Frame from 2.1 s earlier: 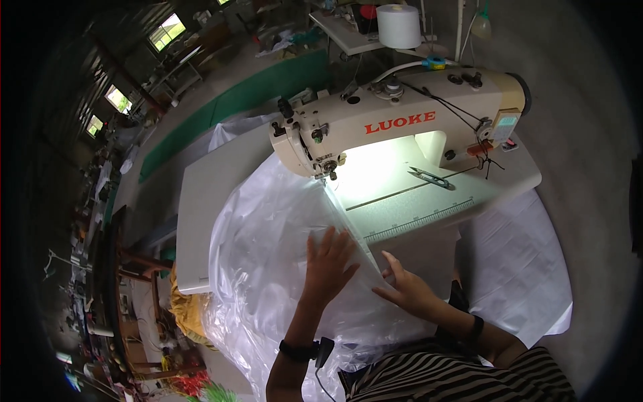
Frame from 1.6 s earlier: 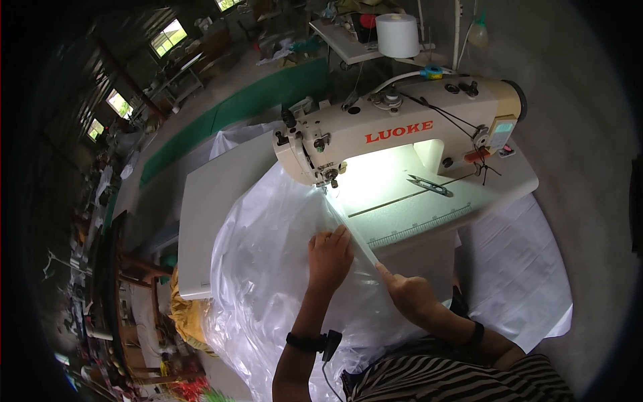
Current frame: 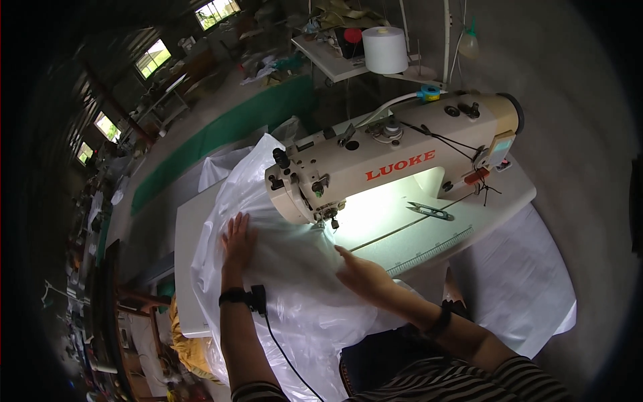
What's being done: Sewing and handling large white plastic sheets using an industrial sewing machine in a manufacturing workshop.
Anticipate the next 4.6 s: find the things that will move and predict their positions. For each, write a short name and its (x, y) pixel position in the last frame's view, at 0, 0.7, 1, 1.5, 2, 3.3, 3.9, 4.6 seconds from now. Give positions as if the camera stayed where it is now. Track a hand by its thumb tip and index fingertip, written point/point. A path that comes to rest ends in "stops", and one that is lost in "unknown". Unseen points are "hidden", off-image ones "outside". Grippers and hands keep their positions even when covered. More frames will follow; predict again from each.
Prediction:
translucent white plastic sheet: (276, 266) (277, 292) (282, 296) (283, 291) (264, 296) (265, 303) (260, 296) (278, 309)
left hand: (254, 234)/(244, 219) (297, 330)/(285, 316) (388, 346)/(385, 344) (335, 370)/(330, 373) (197, 352)/(193, 345) (228, 327)/(215, 317) (257, 327)/(255, 322) (412, 388)/(422, 374)
right hand: (345, 277)/(342, 253) (406, 345)/(399, 339) (400, 339)/(395, 327) (406, 332)/(399, 307) (373, 340)/(361, 312) (392, 334)/(389, 322) (391, 323)/(387, 321) (389, 321)/(390, 291)

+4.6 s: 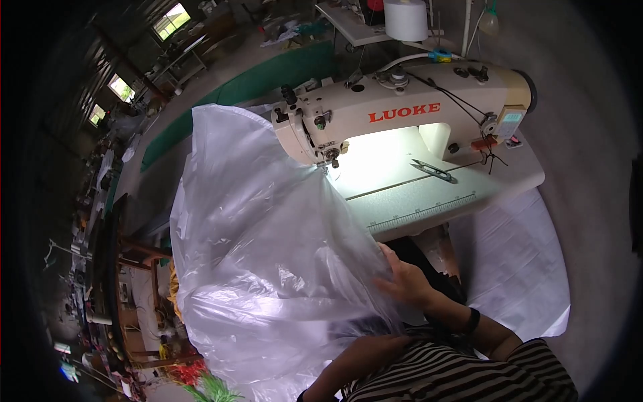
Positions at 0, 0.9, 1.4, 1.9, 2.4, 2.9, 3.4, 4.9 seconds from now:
translucent white plastic sheet: (271, 251) (258, 247) (241, 226) (256, 238) (257, 241) (258, 242) (254, 240) (243, 221)
left hand: (395, 355)/(407, 341) (207, 324)/(208, 320) (175, 288)/(173, 286) (292, 345)/(291, 337) (354, 310)/(349, 294) (340, 297)/(344, 291) (355, 302)/(353, 287) (253, 250)/(247, 235)
right hand: (381, 278)/(386, 247) (371, 279)/(360, 252) (342, 217)/(334, 191) (373, 296)/(371, 279) (378, 291)/(375, 289) (381, 294)/(380, 289) (381, 271)/(375, 245) (364, 229)/(356, 209)

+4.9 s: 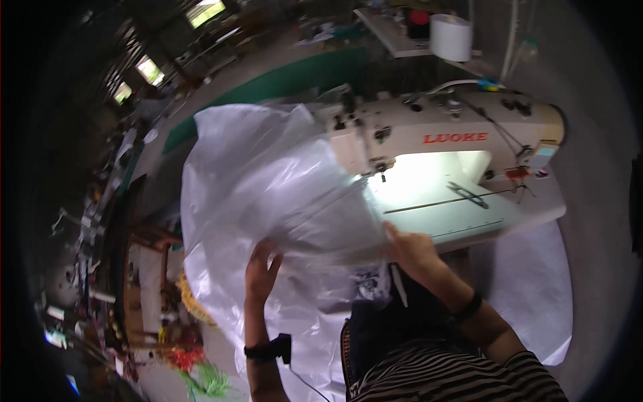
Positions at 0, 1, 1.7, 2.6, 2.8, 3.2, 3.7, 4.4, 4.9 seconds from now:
translucent white plastic sheet: (276, 221) (252, 250) (273, 233) (279, 221) (279, 221) (271, 220) stops
left hand: (282, 251)/(277, 236) (324, 206)/(324, 198) (345, 248)/(344, 231) (252, 254)/(253, 251) (258, 231)/(260, 217) (351, 243)/(349, 215) (357, 205)/(353, 202) (365, 234)/(376, 223) (371, 225)/(373, 216)
right hand: (396, 243)/(390, 222) (321, 331)/(313, 314) (373, 262)/(380, 244) (392, 228)/(386, 221) (391, 229)/(387, 222) (376, 215)/(377, 212) (362, 222)/(369, 189) (391, 226)/(390, 220) (390, 230)/(388, 227)

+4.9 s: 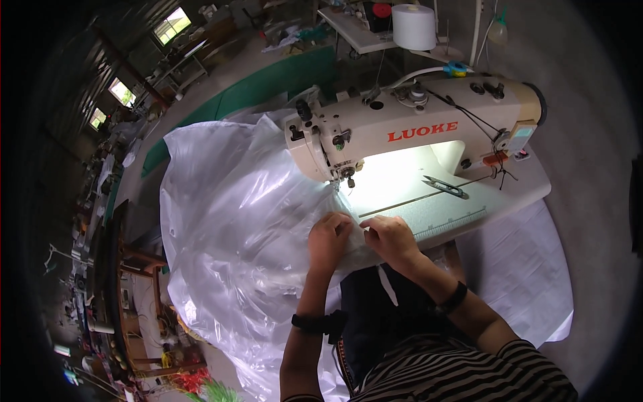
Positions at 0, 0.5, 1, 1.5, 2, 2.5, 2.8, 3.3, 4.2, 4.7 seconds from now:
translucent white plastic sheet: (246, 236) (287, 208) (291, 227) (336, 189) (263, 238) (320, 185) (250, 216) (204, 220) (213, 245) (199, 263)
dark metal thread snips: (446, 187) (446, 187) (446, 187) (446, 187) (446, 187) (446, 187) (446, 187) (439, 186) (389, 209) (358, 210)
left hand: (348, 230)/(349, 220) (346, 228)/(346, 219) (342, 236)/(345, 222) (351, 245)/(348, 237) (362, 247)/(364, 239) (326, 243)/(336, 232) (318, 221)/(326, 208) (323, 197)/(317, 185) (313, 190)/(300, 180) (288, 212)/(277, 206)
right hand: (368, 233)/(366, 229) (369, 237)/(367, 233) (369, 235)/(369, 235) (370, 237)/(366, 231) (371, 237)/(370, 236) (358, 245)/(356, 242) (349, 226)/(346, 218) (429, 204)/(429, 186) (392, 220)/(398, 208) (364, 220)/(369, 210)

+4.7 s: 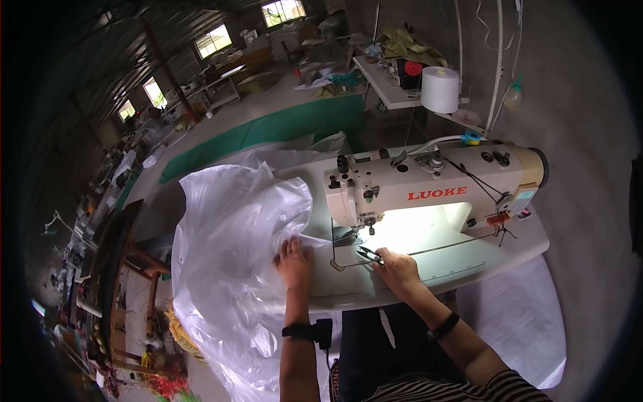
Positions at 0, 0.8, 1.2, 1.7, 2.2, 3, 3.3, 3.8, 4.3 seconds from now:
translucent white plastic sheet: (241, 273) (227, 285) (225, 291) (238, 300) (264, 269) (399, 262) (399, 262) (175, 352) (161, 343)
dark metal thread snips: (372, 255) (346, 243) (365, 256) (345, 262) (434, 247) (447, 246) (441, 245) (447, 245) (447, 245)
left hand: (306, 249)/(297, 241) (305, 268)/(294, 259) (300, 282)/(292, 269) (302, 288)/(294, 275) (316, 297)/(309, 283) (384, 292)/(380, 277) (385, 297)/(384, 280) (337, 362)/(338, 353) (218, 364)/(200, 363)
right hand: (375, 266)/(381, 257) (348, 257)/(353, 247) (368, 264)/(373, 258) (351, 269)/(355, 260) (432, 256)/(437, 247) (438, 253)/(441, 245) (434, 253)/(439, 242) (336, 276)/(329, 273) (196, 18)/(205, 23)

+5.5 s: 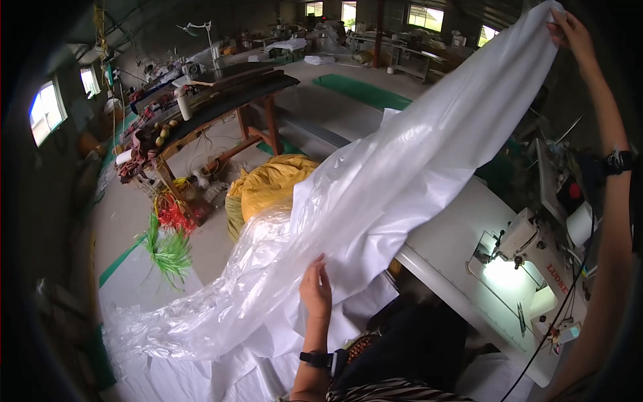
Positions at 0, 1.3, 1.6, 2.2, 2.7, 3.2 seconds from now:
translucent white plastic sheet: (352, 206) (472, 177) (468, 200) (524, 204) (528, 183) (537, 157)
left hand: (322, 269)/(320, 263) (356, 332)/(355, 330) (392, 360)/(391, 357) (404, 264)/(404, 239) (442, 229)/(443, 210) (468, 197)/(471, 184)
right hand: (550, 7)/(546, 10) (550, 123)/(552, 116) (474, 304)/(475, 317) (437, 325)/(436, 323) (429, 320)/(428, 318) (428, 322)/(428, 332)

